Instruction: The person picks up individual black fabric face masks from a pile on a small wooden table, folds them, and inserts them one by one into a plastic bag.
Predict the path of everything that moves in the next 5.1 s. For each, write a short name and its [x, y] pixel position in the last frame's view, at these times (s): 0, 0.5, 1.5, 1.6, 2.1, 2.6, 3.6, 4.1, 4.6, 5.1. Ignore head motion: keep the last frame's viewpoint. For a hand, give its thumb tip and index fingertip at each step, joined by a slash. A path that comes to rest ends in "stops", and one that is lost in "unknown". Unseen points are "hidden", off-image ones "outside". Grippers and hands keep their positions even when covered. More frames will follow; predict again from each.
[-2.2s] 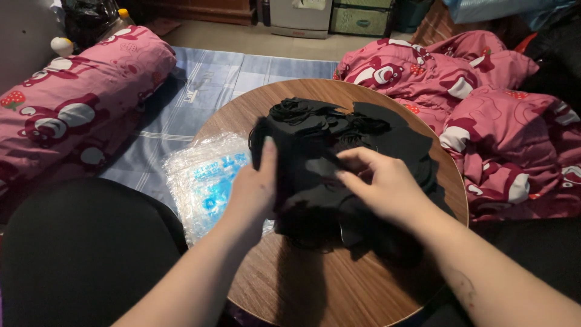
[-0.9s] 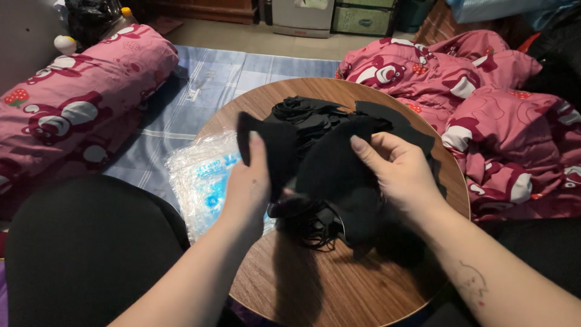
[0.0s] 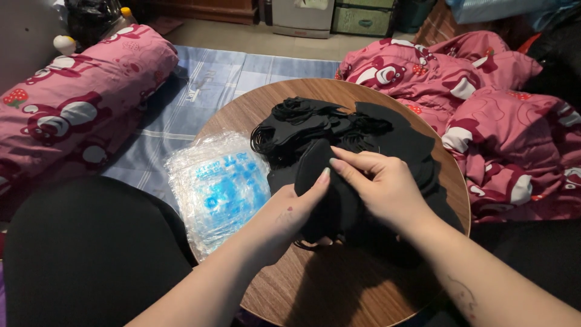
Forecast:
stack of black face masks: [324, 189] [327, 191] [324, 181] [324, 181] [325, 180] [308, 174] [257, 147] [262, 151] [301, 179] [294, 168]
black face mask: hidden hidden hidden hidden hidden hidden [351, 185] [390, 171] [326, 170] [312, 163]
left hand: [334, 169]/[333, 199] [333, 176]/[331, 208] [319, 196]/[310, 192] [318, 194]/[310, 192] [323, 190]/[308, 194] [296, 145]/[301, 191] [225, 124]/[256, 157] [233, 130]/[261, 163] [286, 139]/[316, 184] [306, 166]/[307, 179]
right hand: [336, 167]/[333, 149] [335, 171]/[328, 157] [312, 170]/[322, 156] [313, 170]/[323, 157] [325, 158]/[320, 162] [333, 177]/[336, 181] [354, 190]/[356, 178] [374, 162]/[369, 140] [367, 142]/[350, 131] [360, 158]/[359, 109]

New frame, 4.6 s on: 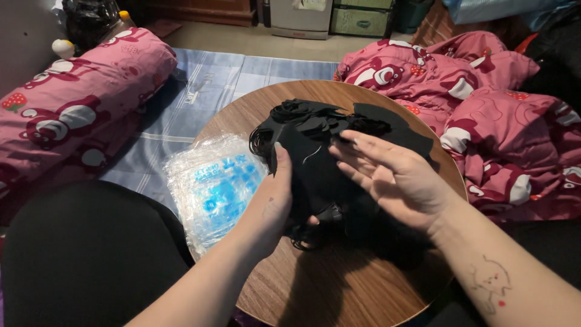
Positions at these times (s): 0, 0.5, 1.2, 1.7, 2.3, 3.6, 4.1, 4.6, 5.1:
stack of black face masks: [298, 180] [290, 169] [311, 179] [321, 192] [328, 197] [314, 184] [281, 162] [285, 158] [282, 157]
black face mask: [322, 171] [309, 165] [325, 181] [344, 186] [333, 197] hidden hidden hidden hidden
black face mask: hidden hidden hidden hidden hidden hidden hidden [354, 206] [385, 190]
left hand: [282, 141]/[313, 185] [302, 168]/[304, 180] [317, 175]/[316, 197] [311, 153]/[333, 201] [333, 193]/[339, 210] [311, 173]/[313, 210] [276, 146]/[287, 178] [277, 148]/[285, 171] [273, 146]/[283, 169]
right hand: [362, 143]/[346, 132] [356, 159]/[355, 110] [355, 195]/[363, 179] [351, 153]/[359, 151] [338, 168]/[342, 171] [342, 199]/[338, 183] [346, 212]/[351, 173] [341, 249]/[349, 186] [382, 200]/[366, 157]

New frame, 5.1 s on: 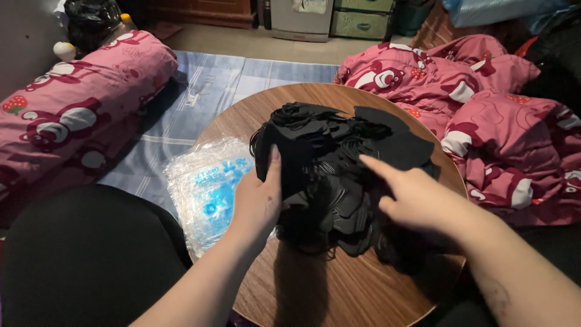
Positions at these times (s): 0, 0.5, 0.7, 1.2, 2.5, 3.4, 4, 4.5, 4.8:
stack of black face masks: [283, 162] [280, 162] [281, 162] [302, 185] [330, 191] [327, 186] [327, 186] [304, 171] [248, 144]
black face mask: [386, 195] [381, 175] [364, 152] [342, 185] hidden hidden hidden hidden hidden
left hand: [275, 151]/[284, 174] [266, 148]/[279, 173] [268, 148]/[279, 172] [310, 154]/[316, 191] [326, 221]/[327, 217] [327, 211]/[329, 209] [328, 205]/[328, 211] [297, 163]/[297, 177] [232, 131]/[253, 153]
right hand: [384, 205]/[367, 162] [364, 175]/[366, 145] [375, 164]/[371, 151] [351, 171]/[352, 160] [316, 179]/[330, 157] [317, 180]/[324, 150] [317, 181]/[324, 149] [340, 169]/[343, 150] [322, 216]/[314, 185]

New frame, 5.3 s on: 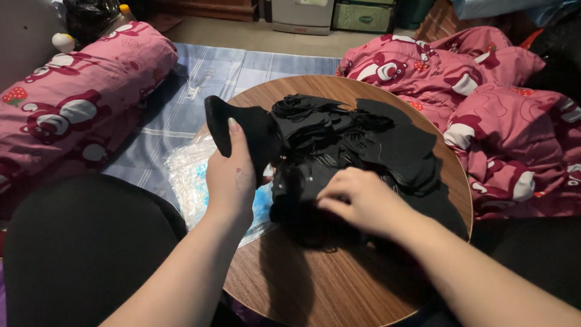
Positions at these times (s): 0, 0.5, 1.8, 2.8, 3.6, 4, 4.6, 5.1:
stack of black face masks: [245, 134] [304, 163] [323, 180] [319, 184] [298, 165] stops
black face mask: [304, 189] [327, 172] hidden hidden hidden hidden hidden hidden
black face mask: hidden hidden [402, 143] [402, 143] [402, 143] [402, 144] [403, 129] hidden
left hand: [229, 119]/[248, 139] [308, 150]/[316, 174] [341, 166]/[336, 183] [328, 193]/[328, 214] [294, 143]/[301, 170] [300, 148]/[304, 172] [299, 149]/[303, 173] [297, 152]/[310, 176]
right hand: [324, 202]/[324, 199] [331, 165]/[331, 165] [343, 161]/[337, 144] [316, 182]/[306, 146] [398, 148]/[415, 143] [385, 161]/[412, 148] [381, 163]/[400, 144] [394, 137]/[410, 98]

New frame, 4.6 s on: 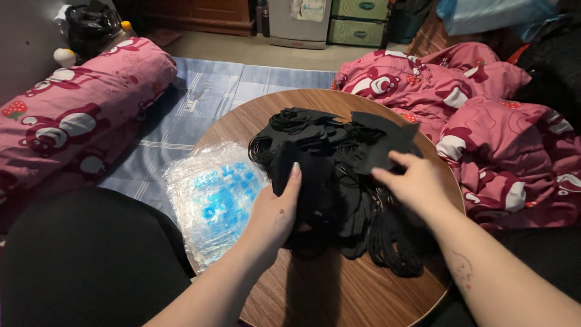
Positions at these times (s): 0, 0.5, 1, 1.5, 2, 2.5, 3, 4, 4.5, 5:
stack of black face masks: [301, 180] [298, 178] [304, 187] [292, 186] [311, 193] [323, 199] [325, 201] [320, 190] stops
black face mask: [390, 150] hidden [345, 200] [333, 169] [332, 192] [327, 202] hidden hidden hidden hidden
left hand: [296, 163]/[299, 185] [293, 165]/[306, 188] [313, 171]/[308, 193] [301, 159]/[299, 185] [316, 176]/[335, 199] [324, 184]/[339, 203] [324, 191]/[337, 211] [319, 210]/[320, 209] [322, 204]/[318, 196] [323, 204]/[318, 189]
right hand: [375, 174]/[393, 156] [387, 150]/[402, 113] [356, 183]/[359, 147] [373, 157]/[378, 148] [353, 171]/[344, 162] [345, 177]/[336, 169] [343, 180]/[333, 172] [309, 188]/[317, 160] stops

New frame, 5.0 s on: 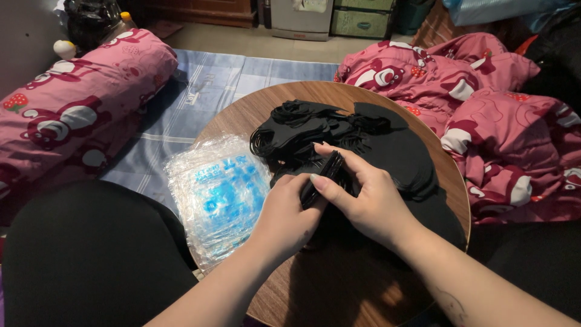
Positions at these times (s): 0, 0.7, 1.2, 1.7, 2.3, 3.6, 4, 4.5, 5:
stack of black face masks: [322, 182] [323, 181] [323, 181] [323, 181] [322, 181] [313, 173] [309, 177] [318, 187] [333, 197]
black face mask: [398, 156] [398, 156] [398, 156] [398, 156] [398, 156] [392, 149] [433, 120] [347, 183] [342, 198]
left hand: [326, 197]/[321, 181] [324, 196]/[321, 182] [325, 196]/[323, 182] [325, 194]/[322, 183] [325, 194]/[323, 186] [316, 165]/[315, 185] [305, 161]/[317, 172] [327, 169]/[346, 194] [338, 183]/[348, 204]
right hand: [312, 182]/[317, 149] [314, 183]/[317, 152] [313, 182]/[317, 151] [313, 182]/[317, 152] [314, 180]/[317, 148] [403, 168]/[417, 161] [466, 100]/[448, 99] [353, 164]/[351, 144] [346, 170]/[337, 155]

